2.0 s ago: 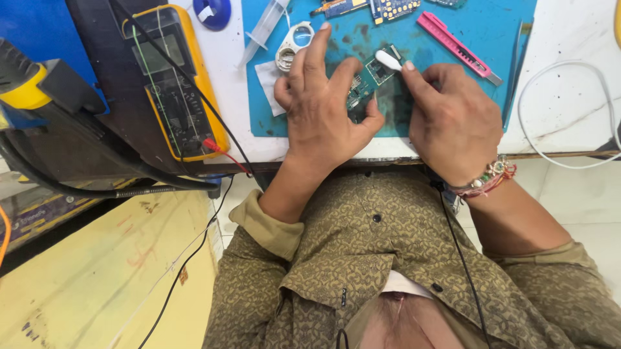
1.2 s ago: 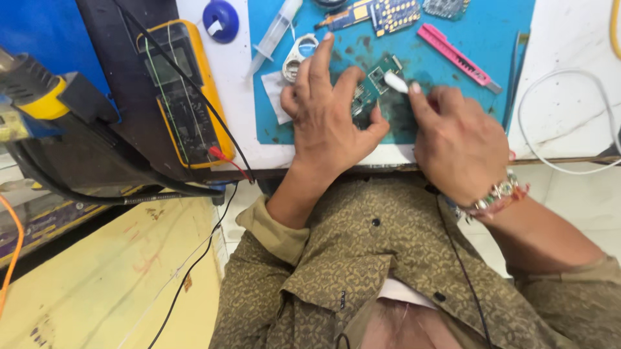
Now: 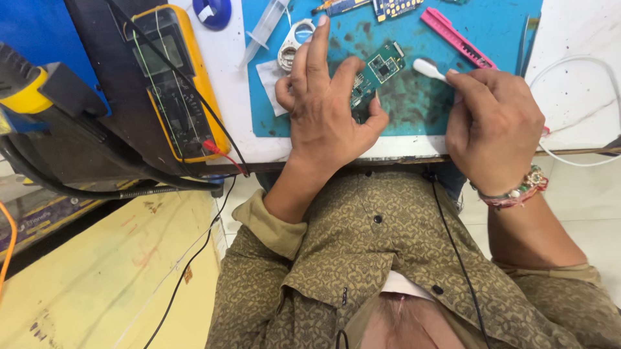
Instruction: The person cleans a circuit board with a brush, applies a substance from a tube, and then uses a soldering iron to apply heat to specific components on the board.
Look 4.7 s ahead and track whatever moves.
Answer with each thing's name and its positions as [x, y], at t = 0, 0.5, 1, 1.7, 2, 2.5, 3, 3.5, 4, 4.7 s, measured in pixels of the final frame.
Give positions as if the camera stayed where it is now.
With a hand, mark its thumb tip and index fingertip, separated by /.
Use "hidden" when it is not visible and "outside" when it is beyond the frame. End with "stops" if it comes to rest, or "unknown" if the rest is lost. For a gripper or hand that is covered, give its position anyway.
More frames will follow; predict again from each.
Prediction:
pink and white toothbrush: [433, 71] [422, 67] [387, 70] [387, 74] [494, 32] [563, 37] stops
pink utility knife: [458, 41] [458, 41] [458, 41] [458, 41] [458, 41] [481, 26] [499, 105] [441, 103] [433, 109] [428, 110]
left hand: [374, 105]/[359, 68] [374, 107]/[358, 68] [373, 110]/[357, 69] [373, 108]/[357, 71] [372, 108]/[355, 74] [372, 109]/[350, 77] stops
right hand: [463, 96]/[452, 79] [450, 79]/[439, 62] [403, 87]/[387, 71] [407, 93]/[392, 76] [499, 65]/[495, 48] [490, 64]/[490, 37] [467, 81]/[472, 77] [407, 86]/[411, 78] [403, 90]/[407, 86] [400, 93]/[400, 84]

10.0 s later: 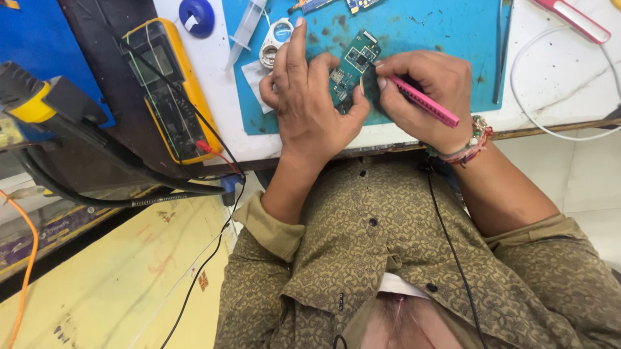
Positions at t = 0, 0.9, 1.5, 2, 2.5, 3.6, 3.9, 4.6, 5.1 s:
pink utility knife: [418, 97] [428, 86] [431, 80] [427, 85] stops
left hand: [359, 91]/[334, 63] [353, 99]/[344, 61] [352, 96]/[344, 55] [358, 91]/[344, 59] [359, 92]/[344, 60] [357, 94]/[345, 61] [357, 94]/[344, 60] [358, 93]/[340, 54] [358, 93]/[340, 56]
right hand: [385, 79]/[387, 75] [386, 73]/[391, 54] [386, 73]/[385, 60] [380, 80]/[383, 72] [380, 79]/[382, 71] [379, 81]/[379, 72] [378, 82]/[379, 72] [384, 70]/[387, 61] [380, 72]/[383, 64]

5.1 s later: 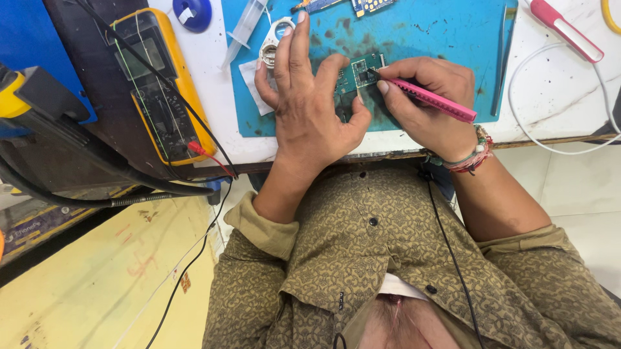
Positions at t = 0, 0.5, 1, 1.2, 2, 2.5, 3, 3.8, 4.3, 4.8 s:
pink utility knife: [427, 97] [425, 99] [425, 99] [425, 97] [430, 95] [428, 97] [431, 96] [428, 97] [428, 97] [472, 88]
right hand: [383, 82]/[385, 75] [384, 83]/[386, 78] [384, 81]/[386, 78] [385, 82]/[387, 78] [388, 79]/[391, 69] [388, 77]/[389, 70] [389, 77]/[391, 68] [387, 78]/[389, 69] [386, 79]/[388, 69] [418, 68]/[414, 86]

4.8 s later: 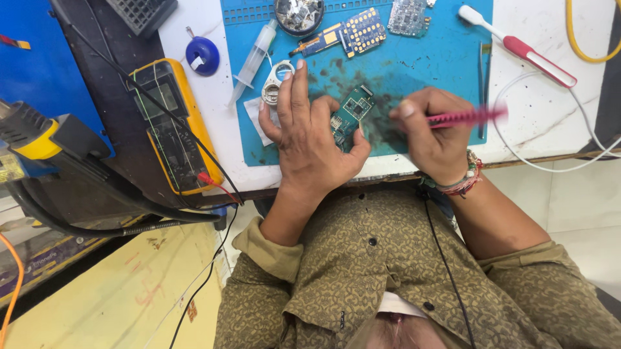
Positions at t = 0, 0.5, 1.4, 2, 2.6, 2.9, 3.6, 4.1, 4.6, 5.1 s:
pink utility knife: [454, 118] [469, 42] [463, 55] stops
metal tweezers: [482, 85] [482, 85] [494, 118] [436, 103] [429, 104] [434, 109] [401, 133] stops
translucent syringe-like tube: [254, 61] [254, 61] [290, 80] [329, 105] [334, 107] [295, 75] [304, 77] stops
left hand: [359, 131]/[332, 109] [360, 134]/[333, 108] [286, 98]/[276, 70] [321, 116]/[321, 93] [325, 117]/[325, 96] [289, 97]/[281, 68] [356, 132]/[338, 109] stops
right hand: [404, 103]/[402, 118] [477, 87]/[502, 95] [447, 111]/[455, 101] [417, 104]/[410, 93] [414, 104]/[408, 93] [417, 110]/[415, 95] [394, 132]/[389, 120] stops

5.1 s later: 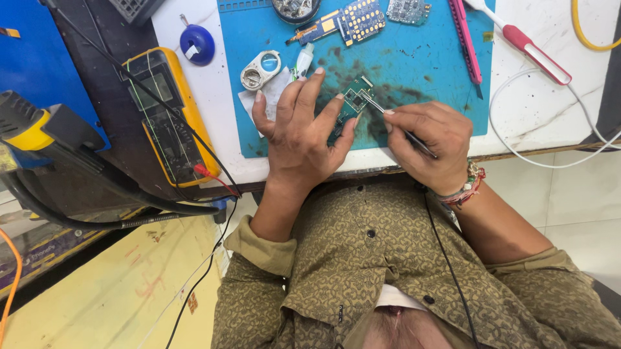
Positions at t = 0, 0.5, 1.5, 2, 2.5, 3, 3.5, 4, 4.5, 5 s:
metal tweezers: [401, 125] [450, 81] [428, 55] stops
black soldering iron: hidden hidden hidden hidden [491, 60] [443, 163] [434, 160] [429, 161] stops
left hand: [355, 121]/[339, 99] [351, 130]/[335, 93] [334, 123]/[336, 103] [341, 122]/[336, 111] [340, 119]/[336, 104] [351, 128]/[343, 114] [353, 131]/[346, 113] [354, 132]/[347, 119] stops
right hand: [395, 126]/[390, 113] [432, 89]/[443, 71] [184, 43]/[189, 16] unknown

